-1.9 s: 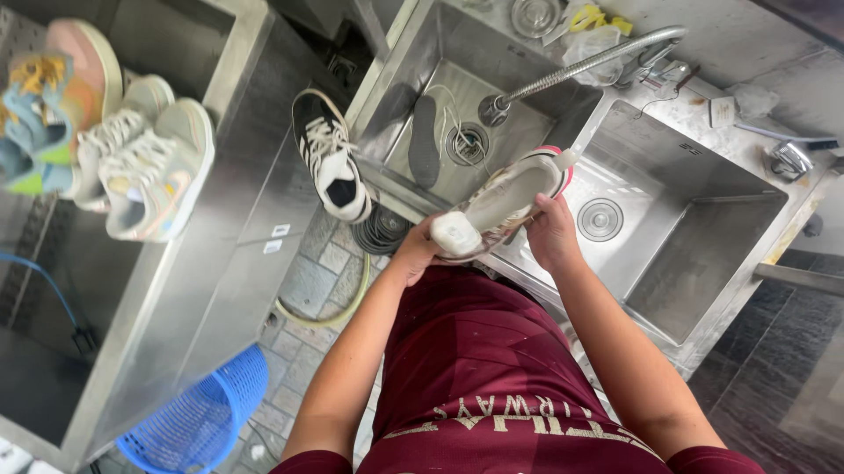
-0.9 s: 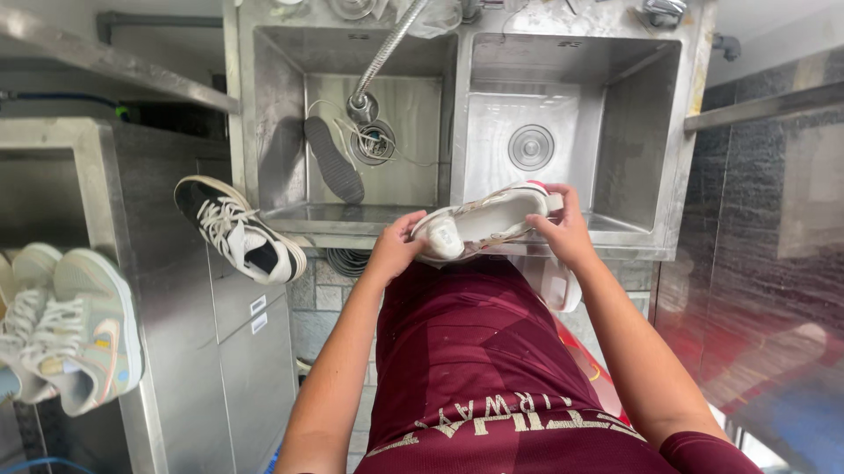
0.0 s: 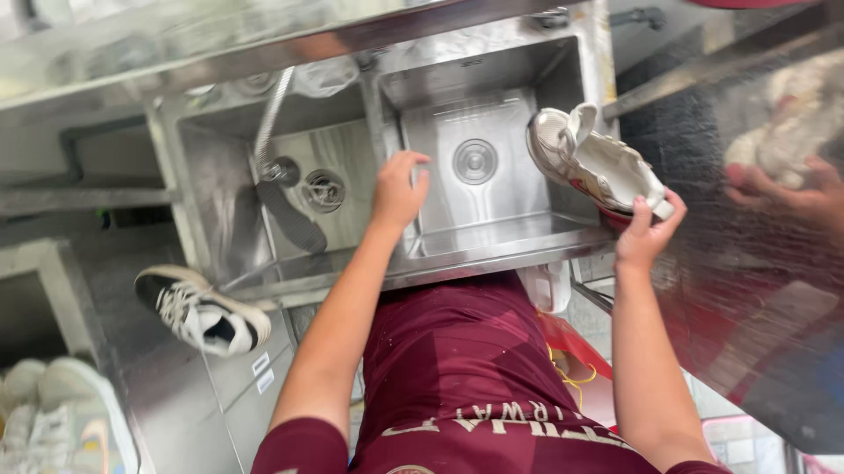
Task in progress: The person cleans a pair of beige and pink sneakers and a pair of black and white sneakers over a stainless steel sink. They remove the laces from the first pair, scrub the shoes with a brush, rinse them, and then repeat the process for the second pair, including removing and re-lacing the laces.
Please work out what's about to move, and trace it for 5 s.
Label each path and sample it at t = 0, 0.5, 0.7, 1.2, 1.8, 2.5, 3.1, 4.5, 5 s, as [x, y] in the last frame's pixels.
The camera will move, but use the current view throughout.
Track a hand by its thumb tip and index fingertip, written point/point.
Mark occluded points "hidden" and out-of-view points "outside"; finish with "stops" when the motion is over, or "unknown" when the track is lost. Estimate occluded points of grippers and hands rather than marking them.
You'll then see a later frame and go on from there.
beige and pink sneaker: [596, 163] [645, 189] [651, 191] [618, 162] [577, 155] [506, 158] [407, 201] stops
black and white sneaker: [202, 312] [202, 312] [202, 312] [202, 312] [202, 312] [202, 312] [244, 321] [326, 303] [323, 304]
round metal drain cover: [475, 161] [474, 149] [471, 152] [453, 153] [431, 159] [343, 190] stops
white shoelace: [181, 305] [181, 305] [181, 305] [181, 305] [181, 305] [181, 305] [169, 350] [225, 350] [197, 361]
left hand: [424, 175]/[423, 162] [487, 152]/[495, 132] [488, 141]/[490, 134] [468, 155]/[461, 137] [442, 152]/[427, 131] [279, 330]/[263, 322] [218, 348]/[194, 342] [221, 334]/[219, 324] [243, 334]/[241, 332]
right hand: [645, 203]/[666, 194] [676, 240]/[701, 226] [674, 245]/[700, 234] [648, 209]/[676, 196] [607, 197]/[650, 172] [520, 177]/[535, 180] [399, 251]/[406, 233] [331, 290]/[314, 281] [312, 296]/[295, 287]

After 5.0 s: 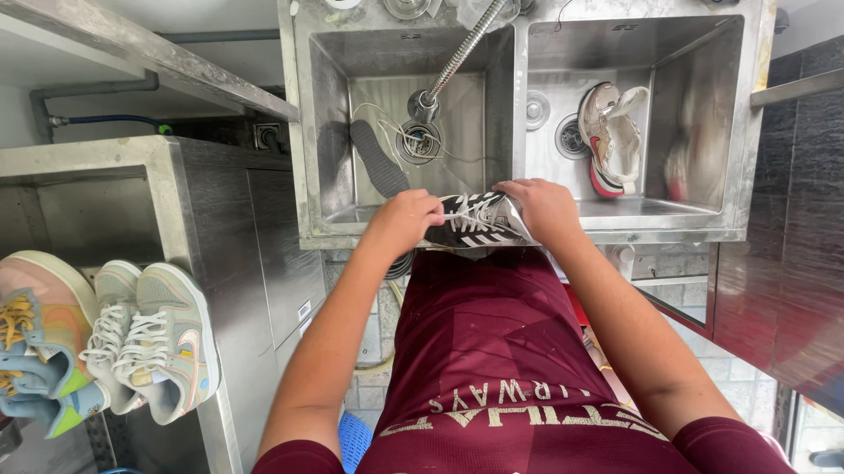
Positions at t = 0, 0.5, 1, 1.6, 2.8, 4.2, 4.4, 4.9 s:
black and white sneaker: [477, 221] [478, 206] [487, 203] [486, 206] [487, 188] [487, 209] [490, 210] [509, 214]
white shoelace: [472, 213] [480, 214] [490, 202] [461, 163] [502, 202] [498, 211] [504, 220] [525, 217]
left hand: [443, 217]/[437, 215] [402, 282]/[412, 279] [504, 228]/[493, 228] [396, 143]/[388, 134] [497, 206]/[492, 198] [495, 205]/[502, 181] [503, 209]/[514, 182] [520, 203]/[524, 181]
right hand: [516, 201]/[497, 187] [521, 199]/[507, 180] [522, 222]/[528, 212] [522, 217]/[514, 207] [512, 226]/[510, 208] [506, 225]/[514, 233] [517, 235]/[522, 238] [550, 196]/[556, 204]

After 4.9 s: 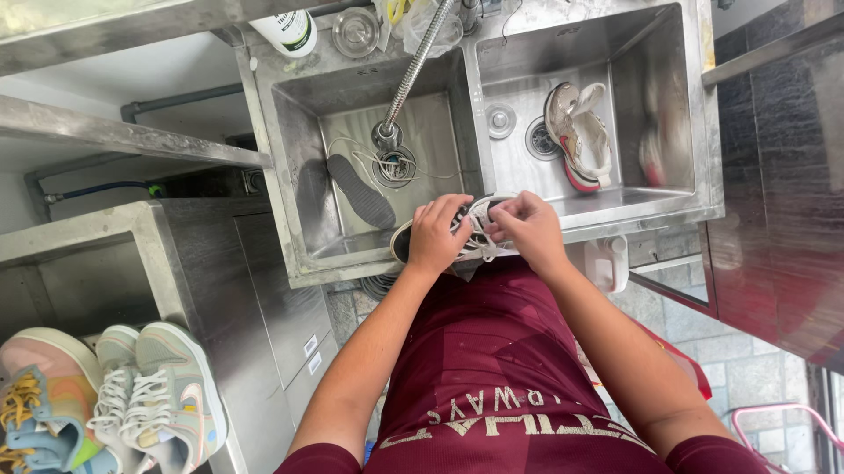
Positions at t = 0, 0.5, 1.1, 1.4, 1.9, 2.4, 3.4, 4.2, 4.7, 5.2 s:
black and white sneaker: [462, 229] [479, 217] [487, 202] [485, 207] [492, 196] [490, 193] [489, 193] [473, 195] [476, 195] [481, 196]
white shoelace: [476, 230] [488, 216] [512, 203] [534, 208] [507, 197] [517, 208] [508, 203] [453, 207] [478, 198] [413, 208]
left hand: [468, 218]/[467, 197] [478, 212]/[463, 191] [486, 199]/[471, 180] [485, 201]/[480, 176] [492, 205]/[494, 194] [486, 208]/[480, 205] [503, 216]/[485, 191] [420, 222]/[422, 222] [469, 195]/[466, 190] [349, 220]/[360, 217]
right hand: [493, 208]/[502, 214] [493, 208]/[489, 201] [563, 201]/[553, 200] [603, 228]/[601, 229] [570, 185]/[550, 178] [515, 205]/[503, 198] [522, 181]/[501, 186] [494, 187]/[491, 183] [492, 186]/[491, 183] [500, 185]/[497, 183]

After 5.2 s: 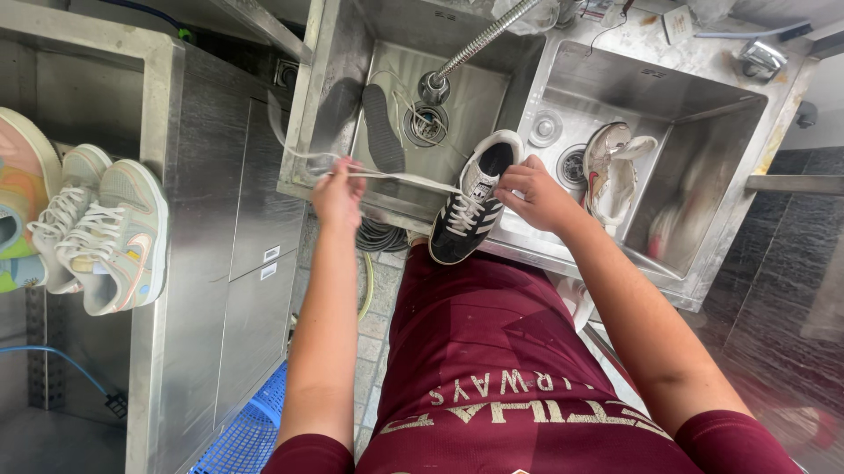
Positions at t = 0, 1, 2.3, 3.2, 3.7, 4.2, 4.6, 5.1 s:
white shoelace: [409, 178] [471, 210] [385, 164] [465, 221] [478, 216] [481, 220] [470, 217] [485, 221]
left hand: [342, 157]/[354, 160] [464, 209]/[455, 194] [328, 193]/[298, 161] [465, 228]/[469, 184] [466, 227]/[459, 185] [467, 230]/[464, 192] [462, 226]/[457, 187] [461, 225]/[457, 188]
right hand: [497, 198]/[496, 195] [481, 215]/[487, 211] [477, 202]/[476, 194] [469, 213]/[467, 207] [505, 240]/[503, 237] [510, 230]/[497, 215] [483, 239]/[485, 239] [528, 245]/[521, 261]

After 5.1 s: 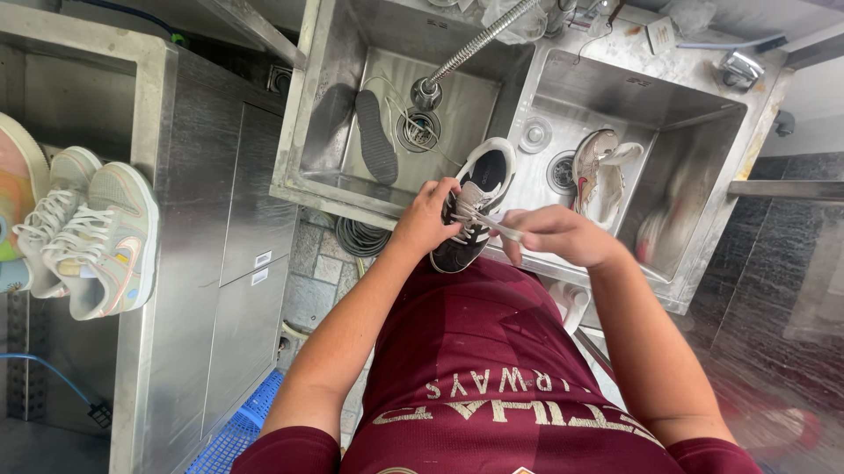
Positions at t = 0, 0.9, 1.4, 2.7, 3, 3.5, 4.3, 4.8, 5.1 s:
black and white sneaker: [472, 205] [474, 204] [478, 201] [472, 195] [481, 200] [496, 197] stops
white shoelace: [485, 221] [546, 213] [526, 197] [448, 200] [467, 212] [493, 213] [453, 206] [492, 218] [486, 220]
left hand: [460, 226]/[455, 190] [462, 225]/[455, 187] [471, 226]/[466, 209] [396, 196]/[402, 191] [438, 212]/[436, 215] [491, 216]/[477, 200] [362, 184]/[388, 203] [492, 211]/[469, 197] [479, 221]/[471, 227]
right hand: [528, 243]/[522, 260] [671, 194]/[664, 229] [611, 159]/[590, 154] [503, 213]/[495, 202] [509, 215]/[498, 204] [516, 206]/[511, 197] [517, 193]/[513, 186] [505, 198]/[505, 191] [507, 197]/[506, 193]

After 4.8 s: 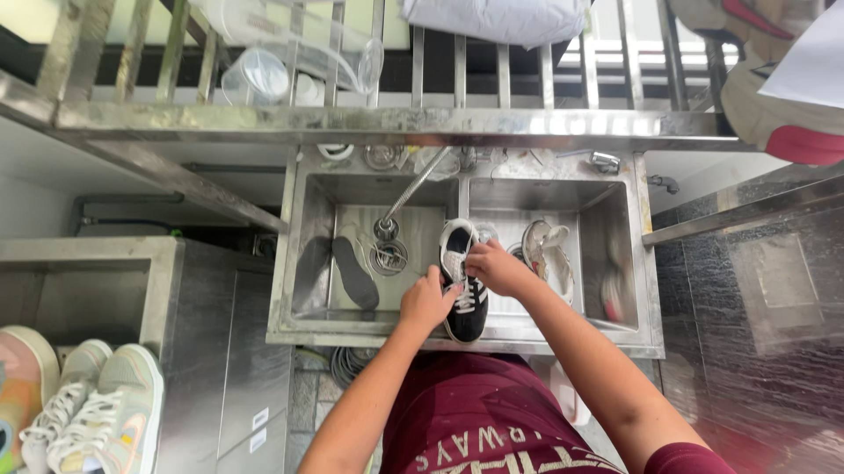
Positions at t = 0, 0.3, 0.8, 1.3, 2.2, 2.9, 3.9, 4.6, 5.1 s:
black and white sneaker: [463, 280] [461, 278] [457, 273] [459, 268] [467, 289] [483, 279] [453, 278] [451, 278] [445, 282]
white shoelace: [462, 292] [456, 295] [457, 289] [460, 280] [480, 302] [532, 301] [460, 280] [455, 284] [451, 295]
left hand: [460, 286]/[438, 279] [450, 297]/[446, 305] [456, 287]/[459, 268] [459, 286]/[459, 263] [470, 300]/[467, 271] [482, 295]/[474, 281] [459, 301]/[456, 287] [462, 292]/[455, 289] [442, 305]/[442, 307]
right hand: [468, 274]/[466, 268] [470, 272]/[469, 270] [468, 293]/[462, 275] [470, 288]/[471, 281] [521, 313]/[508, 315] [598, 317]/[615, 335] [452, 271]/[470, 234] [464, 267]/[472, 238] [454, 273]/[459, 246]

